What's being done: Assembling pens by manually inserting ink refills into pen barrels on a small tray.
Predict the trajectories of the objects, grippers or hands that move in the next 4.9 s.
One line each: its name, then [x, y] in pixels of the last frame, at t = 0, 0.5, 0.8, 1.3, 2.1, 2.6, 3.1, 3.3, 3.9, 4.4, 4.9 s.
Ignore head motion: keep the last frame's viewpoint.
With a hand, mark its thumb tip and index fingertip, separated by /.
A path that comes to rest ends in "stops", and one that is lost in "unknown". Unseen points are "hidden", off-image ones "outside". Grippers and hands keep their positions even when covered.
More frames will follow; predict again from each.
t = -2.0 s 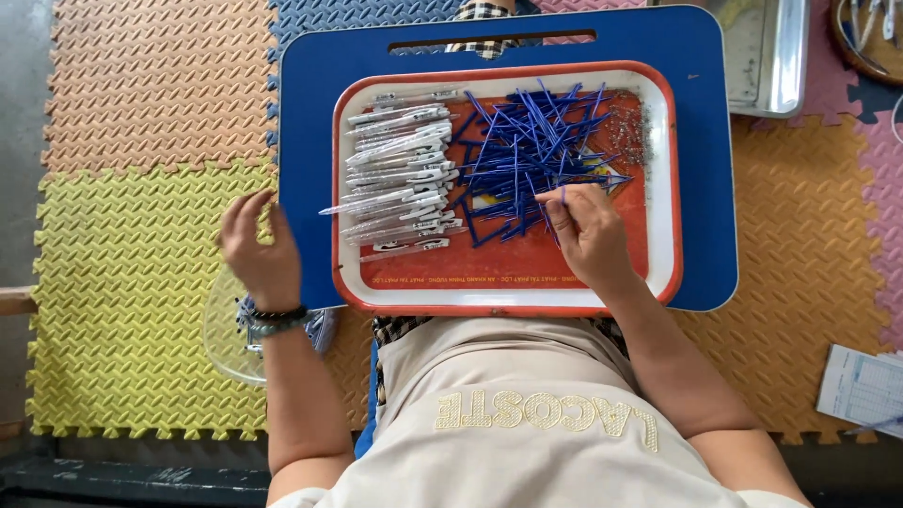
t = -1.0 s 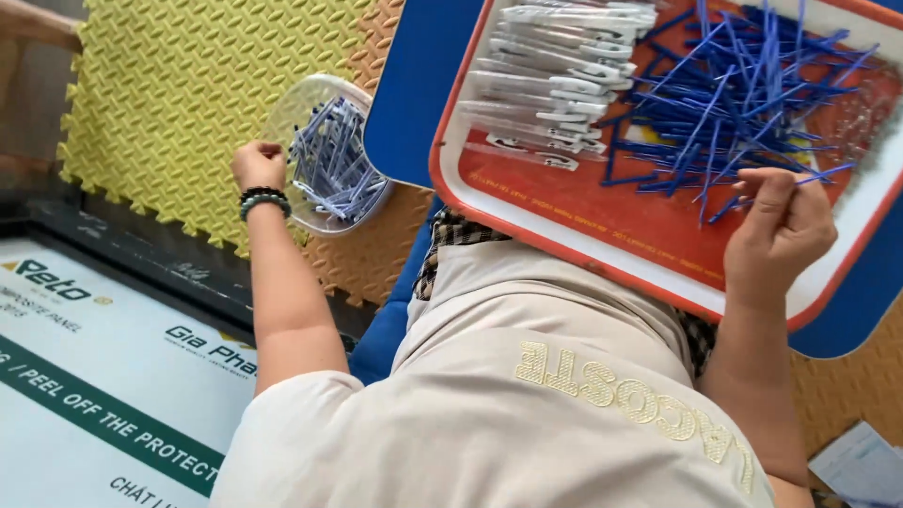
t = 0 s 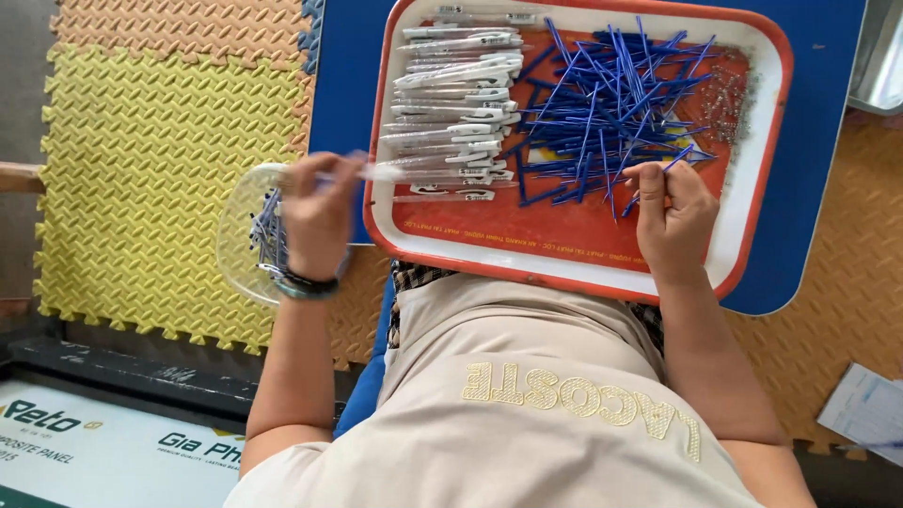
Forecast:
blue ink refill: [666, 167] [676, 174] [660, 174] [681, 179] [637, 212] [669, 186] [639, 202] [635, 209] [622, 216] [605, 241] [658, 179]
clear pen barrel with white clip: [395, 174] [507, 241] stops
clear pen barrel with white clip: hidden hidden hidden [201, 171] [541, 199] [568, 208] [562, 230] [560, 229] [558, 225] [561, 224] [565, 243]
left hand: [354, 169]/[367, 158] [275, 217]/[246, 196] [298, 269]/[295, 283] [220, 197]/[203, 174] [511, 168]/[512, 140] [526, 226]/[548, 201] [560, 230]/[563, 187] [554, 225]/[558, 184] [552, 220]/[550, 177] [556, 220]/[555, 174] [564, 240]/[579, 195]
right hand: [653, 164]/[629, 179] [661, 175]/[637, 190] [650, 177]/[626, 188] [644, 177]/[650, 164] [586, 212]/[594, 208] [612, 198]/[617, 191] [585, 204]/[594, 197] [578, 209]/[590, 205] [571, 214]/[582, 210] [572, 218]/[575, 219] [599, 181]/[596, 186]

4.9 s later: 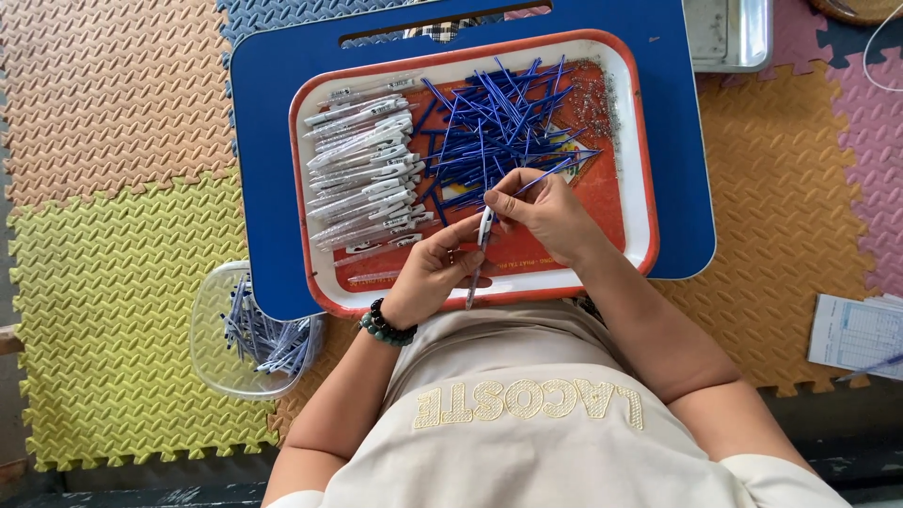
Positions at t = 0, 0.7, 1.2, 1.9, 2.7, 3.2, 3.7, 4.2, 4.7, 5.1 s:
blue ink refill: [539, 179] [603, 131] [610, 130] [553, 133] [527, 201] [514, 217] [660, 126] [599, 109] [654, 148] [660, 160]
clear pen barrel with white clip: [480, 257] [460, 280] [444, 280] [459, 290] [450, 280] [412, 271] [348, 221] [385, 273] stops
blue ink refill: hidden [514, 184] [510, 176] [492, 187] [493, 225] [478, 255] [620, 130] [550, 139] hidden hidden
left hand: [478, 254]/[481, 211] [464, 283]/[472, 227] [447, 276]/[451, 221] [462, 288]/[477, 237] [457, 266]/[456, 214] [432, 250]/[449, 243] [357, 231]/[350, 211] [364, 253]/[360, 230] [283, 318]/[270, 321] [294, 326]/[289, 328]
right hand: [488, 195]/[491, 199] [565, 111]/[556, 130] [576, 108]/[568, 128] [504, 133]/[510, 160] [488, 194]/[484, 212] [476, 232]/[470, 236] [613, 110]/[607, 101] [552, 116]/[545, 111] [645, 126]/[584, 140] [657, 138]/[594, 149]

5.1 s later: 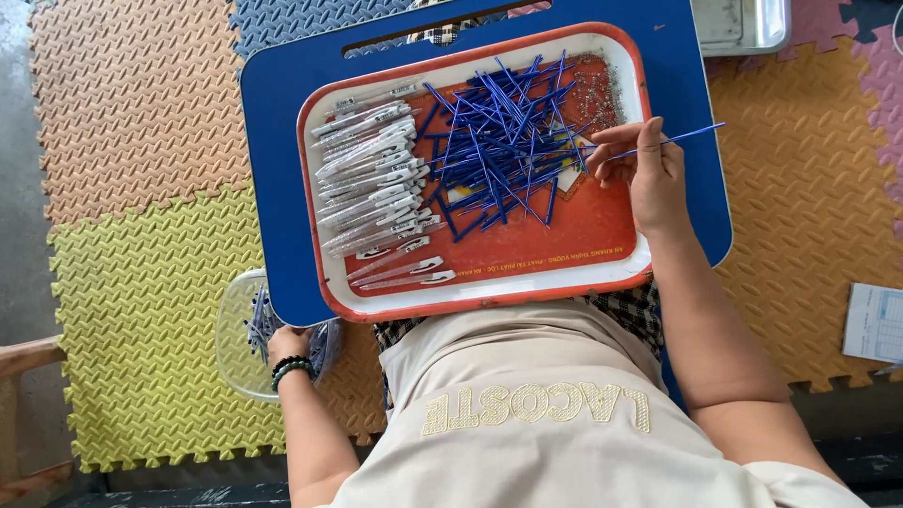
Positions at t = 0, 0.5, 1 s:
blue ink refill: [666, 141] [639, 123] [606, 133]
left hand: [312, 324]/[307, 327] [306, 339]/[303, 334] [311, 252]/[286, 227]
right hand: [660, 119]/[596, 134] [616, 128]/[587, 143] [551, 153]/[569, 152]

